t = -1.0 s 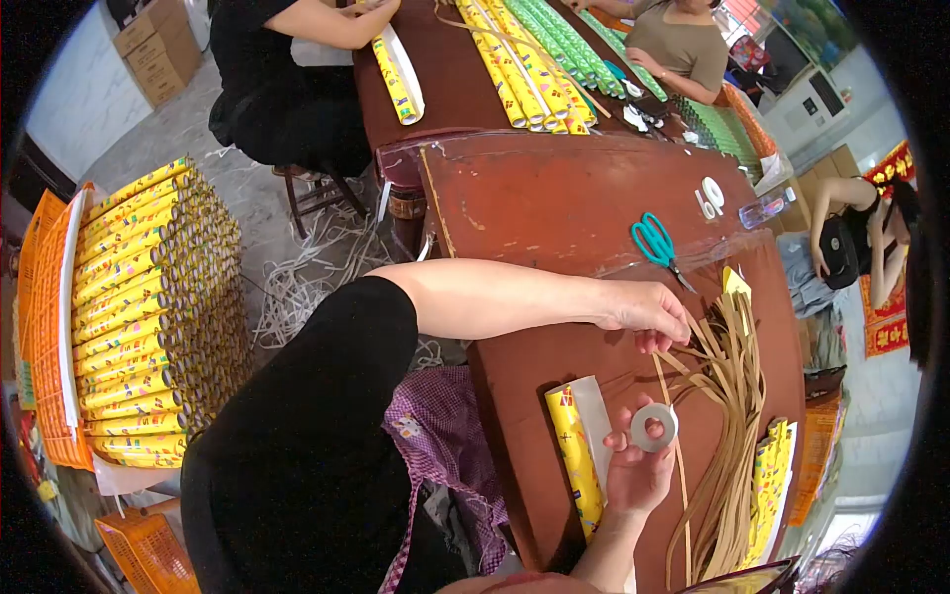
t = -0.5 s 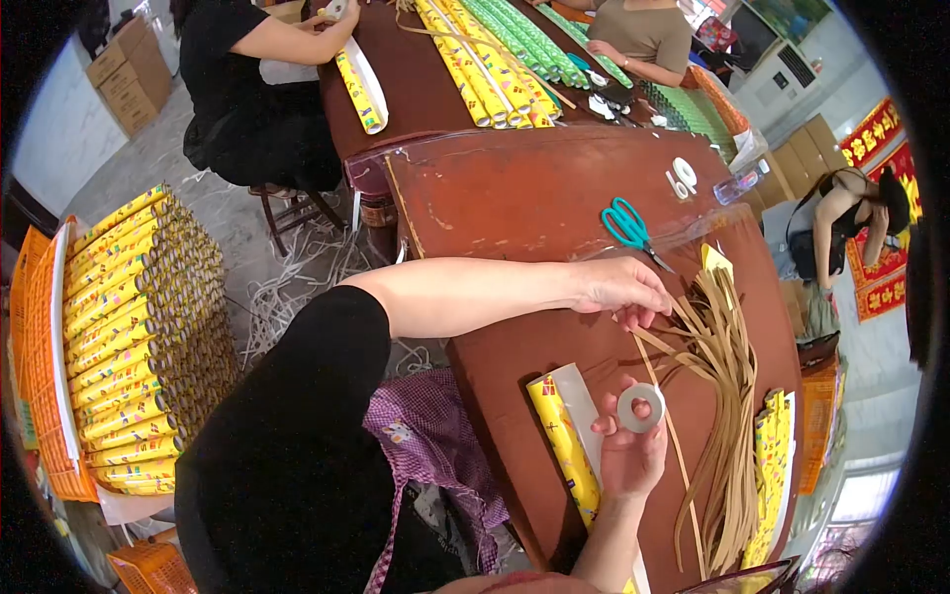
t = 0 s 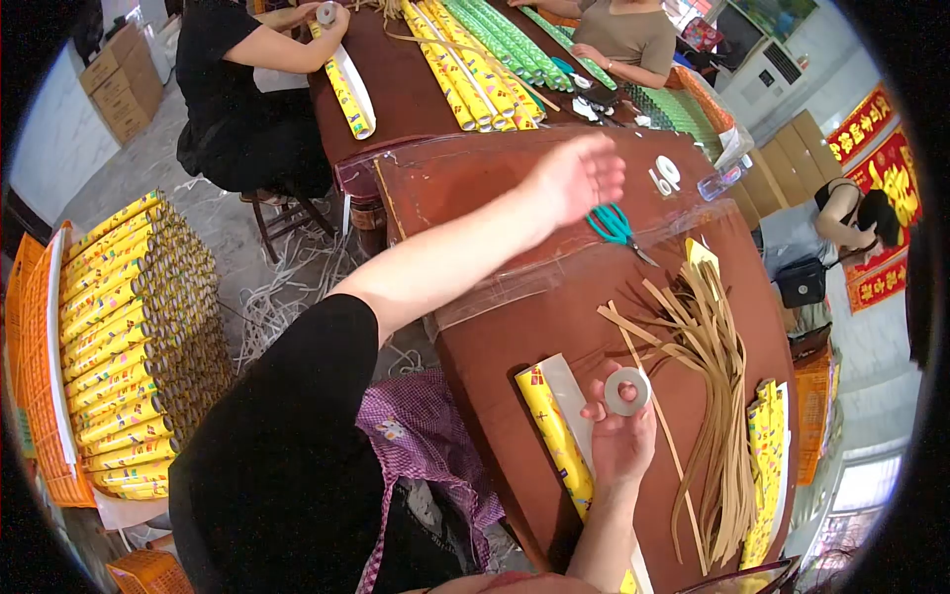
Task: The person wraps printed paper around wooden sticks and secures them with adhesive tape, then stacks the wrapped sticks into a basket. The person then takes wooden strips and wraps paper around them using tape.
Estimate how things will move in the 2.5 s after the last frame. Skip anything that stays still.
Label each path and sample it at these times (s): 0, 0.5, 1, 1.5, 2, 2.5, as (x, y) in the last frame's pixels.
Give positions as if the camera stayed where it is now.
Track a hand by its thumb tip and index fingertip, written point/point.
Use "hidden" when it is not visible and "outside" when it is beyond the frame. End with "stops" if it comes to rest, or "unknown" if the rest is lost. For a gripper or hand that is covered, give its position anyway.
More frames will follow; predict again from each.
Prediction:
white tape roll: (626, 391) (627, 395) (629, 391) (634, 390) (637, 395) (648, 395)
left hand: (596, 138)/(610, 147) (447, 23)/(449, 30) (464, 39)/(454, 50) (601, 80)/(580, 83) (713, 246)/(707, 242) (676, 261)/(686, 256)

